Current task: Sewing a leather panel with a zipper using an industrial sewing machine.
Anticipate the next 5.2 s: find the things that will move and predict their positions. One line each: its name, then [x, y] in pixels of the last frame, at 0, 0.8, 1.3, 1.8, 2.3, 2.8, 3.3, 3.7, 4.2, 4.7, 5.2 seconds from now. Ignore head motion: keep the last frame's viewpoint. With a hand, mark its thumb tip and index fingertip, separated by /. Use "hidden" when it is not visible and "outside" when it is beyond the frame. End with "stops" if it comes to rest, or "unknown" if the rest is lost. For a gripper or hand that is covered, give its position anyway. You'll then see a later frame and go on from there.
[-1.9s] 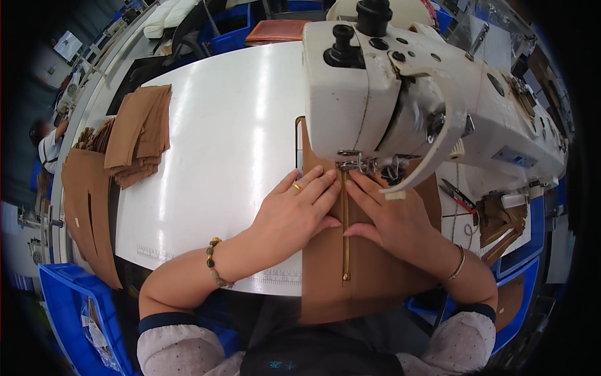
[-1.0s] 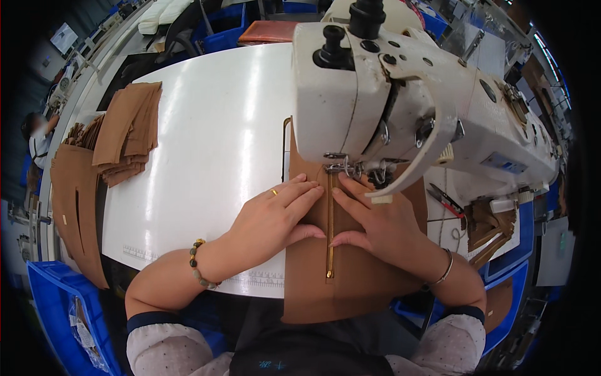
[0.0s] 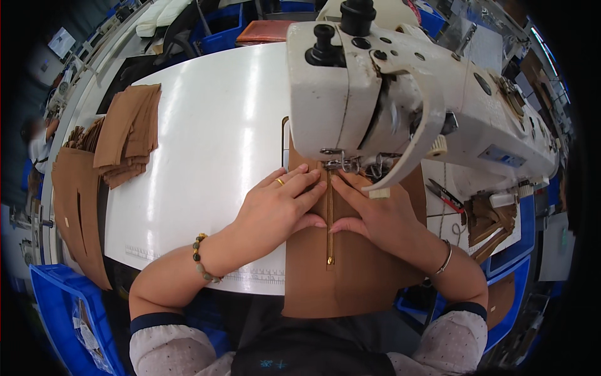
brown leather panel with gold zipper: [351, 202] [353, 208] [357, 202] [358, 205] [357, 200] [362, 195] [357, 200] stops
left hand: [319, 226]/[320, 185] [302, 217]/[309, 175] [289, 283]/[290, 245] [296, 286]/[299, 272] [312, 276]/[323, 261] [340, 275]/[335, 266] [329, 288]/[324, 278] [317, 290]/[317, 282] [314, 291]/[318, 282] [315, 290]/[325, 277] [317, 292]/[323, 279]
right hand: [333, 233]/[338, 178] [323, 223]/[333, 175] [336, 309]/[333, 279] [370, 271]/[347, 258] [369, 275]/[347, 262] [447, 182]/[443, 165] [368, 204]/[363, 192] [339, 213]/[342, 196] [335, 204]/[341, 195] [349, 196]/[354, 200] [374, 258]/[349, 246]

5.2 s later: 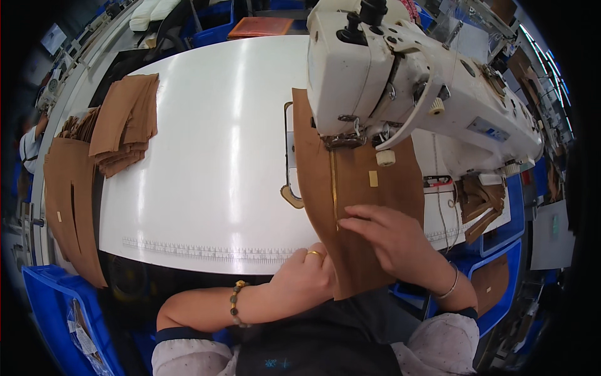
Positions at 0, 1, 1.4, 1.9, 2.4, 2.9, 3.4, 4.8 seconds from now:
brown leather panel with gold zipper: [358, 182] [357, 182] [354, 184] [354, 185] [354, 186] [355, 184] [354, 163] [353, 162]
left hand: [322, 273]/[327, 258] [293, 237]/[296, 214] [317, 242]/[316, 208] [320, 245]/[319, 194] [318, 241]/[318, 190] [321, 241]/[324, 187] [322, 211]/[320, 160] [322, 226]/[323, 186]
right hand: [376, 234]/[352, 223] [346, 261]/[336, 236] [347, 252]/[341, 234] [334, 251]/[337, 192] [333, 251]/[338, 192] [337, 250]/[339, 190] [335, 222]/[336, 163] [335, 229]/[337, 184]

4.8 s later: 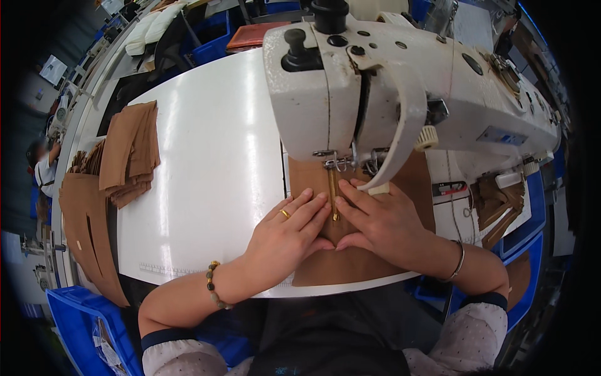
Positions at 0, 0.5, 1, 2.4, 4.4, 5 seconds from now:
brown leather panel with gold zipper: [357, 177] [355, 169] [356, 173] [353, 174] [351, 176] [343, 189]
left hand: [328, 245]/[327, 205] [326, 212]/[323, 174] [327, 215]/[324, 182] [308, 199]/[326, 175] [326, 233]/[321, 190] [326, 220]/[317, 180]
right hand: [342, 247]/[341, 201] [339, 217]/[338, 176] [343, 219]/[339, 179] [344, 232]/[331, 216] [339, 217]/[335, 192] [339, 204]/[343, 195]

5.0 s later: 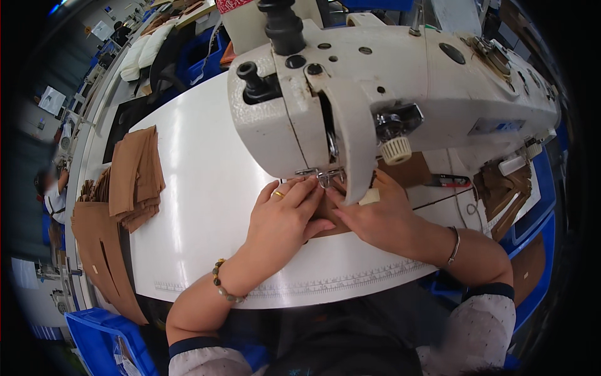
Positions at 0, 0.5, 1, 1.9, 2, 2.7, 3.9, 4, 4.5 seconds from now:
brown leather panel with gold zipper: [344, 196] [346, 193] [356, 180] [360, 172] [384, 175] [394, 196] stops
left hand: [329, 227]/[317, 189] [330, 226]/[318, 188] [334, 223]/[322, 185] [353, 261]/[360, 249] [360, 275]/[363, 266] [335, 246]/[324, 198] [332, 244]/[311, 203] [331, 243]/[315, 195] [332, 241]/[313, 200]
right hand: [340, 211]/[343, 201] [360, 219]/[367, 209] unknown

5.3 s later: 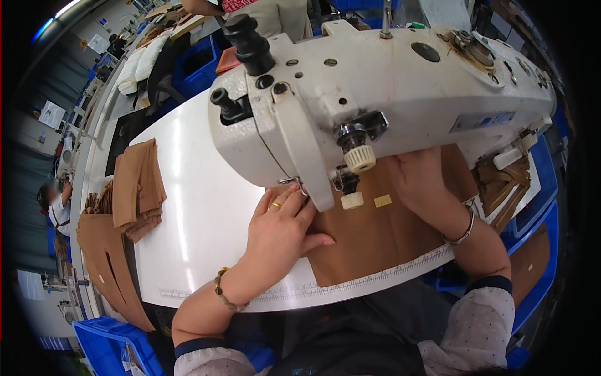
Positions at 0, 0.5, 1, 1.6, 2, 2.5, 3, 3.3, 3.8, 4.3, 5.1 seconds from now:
brown leather panel with gold zipper: [378, 196] [379, 192] [379, 186] [368, 171] [378, 180] [375, 186] [373, 202] [363, 258] [359, 256] [353, 252] [364, 259]
left hand: [328, 242]/[313, 193] [329, 241]/[314, 193] [332, 223]/[315, 182] [306, 191]/[306, 168] [326, 218]/[312, 186] [333, 250]/[336, 216] [321, 257]/[328, 237] [313, 305]/[319, 289] [292, 296]/[309, 285] [283, 300]/[303, 282] [288, 256]/[282, 236]
right hand: [373, 155]/[371, 139] [426, 188]/[440, 190] [296, 273]/[302, 213] [244, 236]/[259, 213] [334, 249]/[341, 230] [450, 185]/[440, 175] [440, 194]/[440, 181] [445, 236]/[439, 217] [460, 222]/[467, 218] [461, 287]/[463, 284] [448, 323]/[448, 325]

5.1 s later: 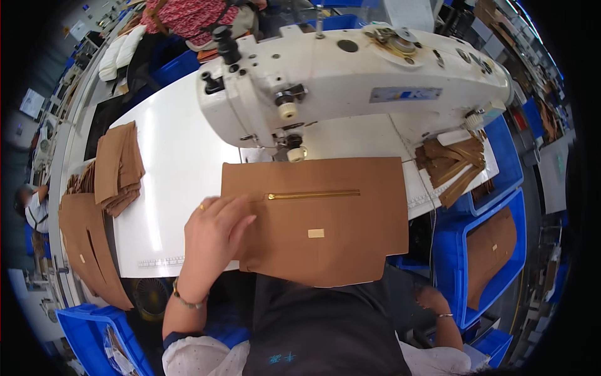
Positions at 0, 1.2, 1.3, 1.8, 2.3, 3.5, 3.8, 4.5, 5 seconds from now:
brown leather panel with gold zipper: [315, 219] [294, 220] [297, 220] [310, 232] [320, 265] [498, 246] [500, 242] stops
red and black thread snips on a cord: hidden [284, 185] [304, 170] [287, 177] [418, 179] [424, 193] stops
left hand: [249, 219]/[244, 201] [259, 180]/[252, 168] [262, 188]/[260, 179] [274, 235]/[278, 230] [267, 269]/[278, 260] [256, 210]/[268, 196] [265, 217]/[275, 202] [270, 219]/[280, 207] [268, 224]/[279, 207]
right hand: [413, 297]/[414, 299] [297, 190]/[301, 186] [315, 178]/[321, 173] [300, 183]/[300, 175] [418, 188]/[426, 177] [513, 241]/[520, 237] [459, 179]/[457, 169] [460, 152]/[458, 144] [462, 151]/[460, 145]

